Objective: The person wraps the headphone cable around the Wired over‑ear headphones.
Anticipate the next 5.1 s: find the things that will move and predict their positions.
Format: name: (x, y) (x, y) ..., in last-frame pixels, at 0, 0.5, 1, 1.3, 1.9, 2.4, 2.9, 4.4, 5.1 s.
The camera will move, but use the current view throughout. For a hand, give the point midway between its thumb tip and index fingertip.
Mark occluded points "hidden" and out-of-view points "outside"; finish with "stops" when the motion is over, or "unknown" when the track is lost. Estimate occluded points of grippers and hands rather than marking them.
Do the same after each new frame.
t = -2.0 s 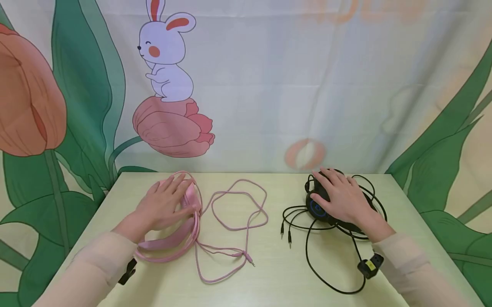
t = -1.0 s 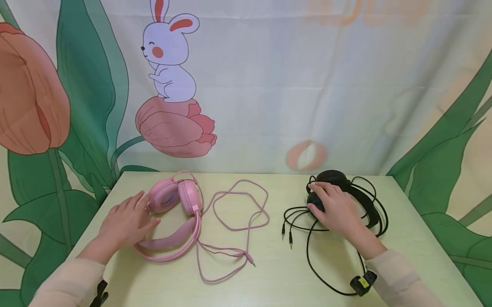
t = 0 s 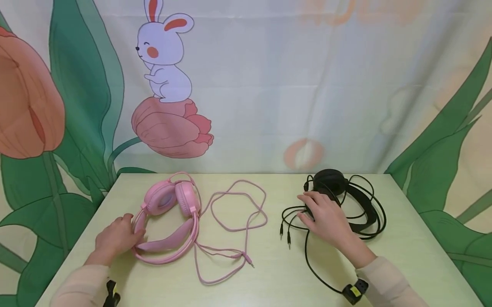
pink wired over-ear headphones: (171, 216) (171, 216) (171, 215) (171, 215) (173, 213) (177, 211) (182, 208) (233, 208) (244, 208)
left hand: (145, 217) (146, 224) (145, 228) (147, 225) (150, 216) (154, 208) (160, 206) (200, 198) (212, 200)
right hand: (287, 200) (280, 203) (272, 204) (270, 206) (266, 206) (266, 203) (264, 202) (257, 190) (260, 194)

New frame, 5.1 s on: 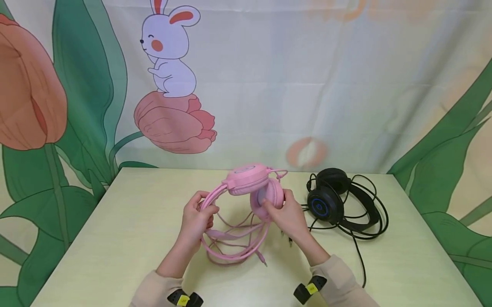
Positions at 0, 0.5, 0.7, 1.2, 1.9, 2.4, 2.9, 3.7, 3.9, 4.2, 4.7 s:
pink wired over-ear headphones: (247, 206) (252, 206) (252, 206) (255, 199) (260, 190) (258, 185) (256, 185) (252, 186) (250, 186) (248, 184) (243, 179)
left hand: (215, 198) (221, 197) (223, 195) (224, 194) (227, 197) (225, 190) (220, 194) (210, 192) (208, 193) (206, 191) (198, 184)
right hand: (263, 192) (272, 191) (272, 192) (275, 189) (279, 186) (277, 186) (275, 188) (269, 191) (268, 191) (267, 191) (274, 189)

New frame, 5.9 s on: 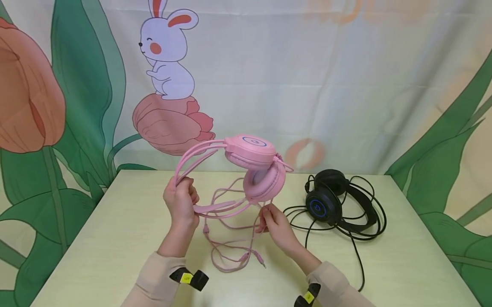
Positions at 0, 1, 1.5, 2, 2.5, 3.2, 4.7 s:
pink wired over-ear headphones: (237, 172) (223, 174) (224, 175) (227, 177) (233, 180) (242, 194) (237, 196)
left hand: (190, 179) (179, 178) (181, 174) (185, 172) (192, 171) (206, 174) (207, 170)
right hand: (254, 206) (260, 212) (260, 214) (257, 202) (252, 203) (251, 181) (258, 168)

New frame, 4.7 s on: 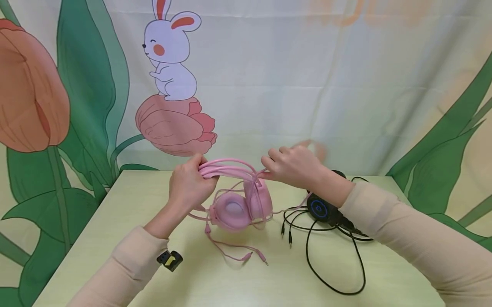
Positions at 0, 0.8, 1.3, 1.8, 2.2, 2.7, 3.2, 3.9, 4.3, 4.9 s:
pink wired over-ear headphones: (238, 196) (246, 206) (254, 220) (256, 211) (260, 210) (264, 190) (254, 177) (232, 169) (224, 167) (205, 166)
left hand: (209, 170) (206, 177) (209, 184) (205, 184) (206, 185) (207, 181) (200, 178) (185, 175) (181, 174) (168, 176)
right hand: (260, 168) (265, 160) (269, 156) (275, 154) (269, 162) unknown

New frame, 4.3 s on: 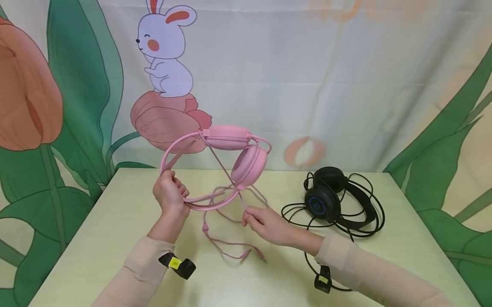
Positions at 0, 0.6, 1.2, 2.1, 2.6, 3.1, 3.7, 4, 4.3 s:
pink wired over-ear headphones: (221, 165) (202, 164) (201, 173) (221, 184) (229, 188) (240, 198) (251, 205) (254, 212) (256, 214)
left hand: (178, 172) (164, 174) (165, 178) (184, 173) (193, 172) (202, 176) (209, 181) (210, 187) (210, 190)
right hand: (240, 213) (247, 223) (251, 208) (268, 176) (268, 167) (268, 159) (276, 147) (277, 151) (274, 155)

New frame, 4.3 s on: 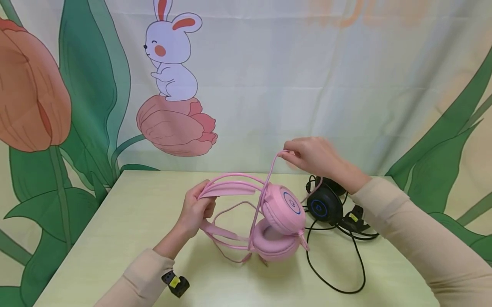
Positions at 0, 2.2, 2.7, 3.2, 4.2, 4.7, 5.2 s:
pink wired over-ear headphones: (259, 216) (267, 192) (251, 185) (242, 184) (236, 177) (235, 177) (225, 176)
left hand: (214, 191) (211, 189) (203, 185) (199, 184) (195, 182) (193, 180) (184, 180)
right hand: (277, 157) (264, 188) (251, 210) (245, 215) (248, 216) (250, 216) (253, 214)

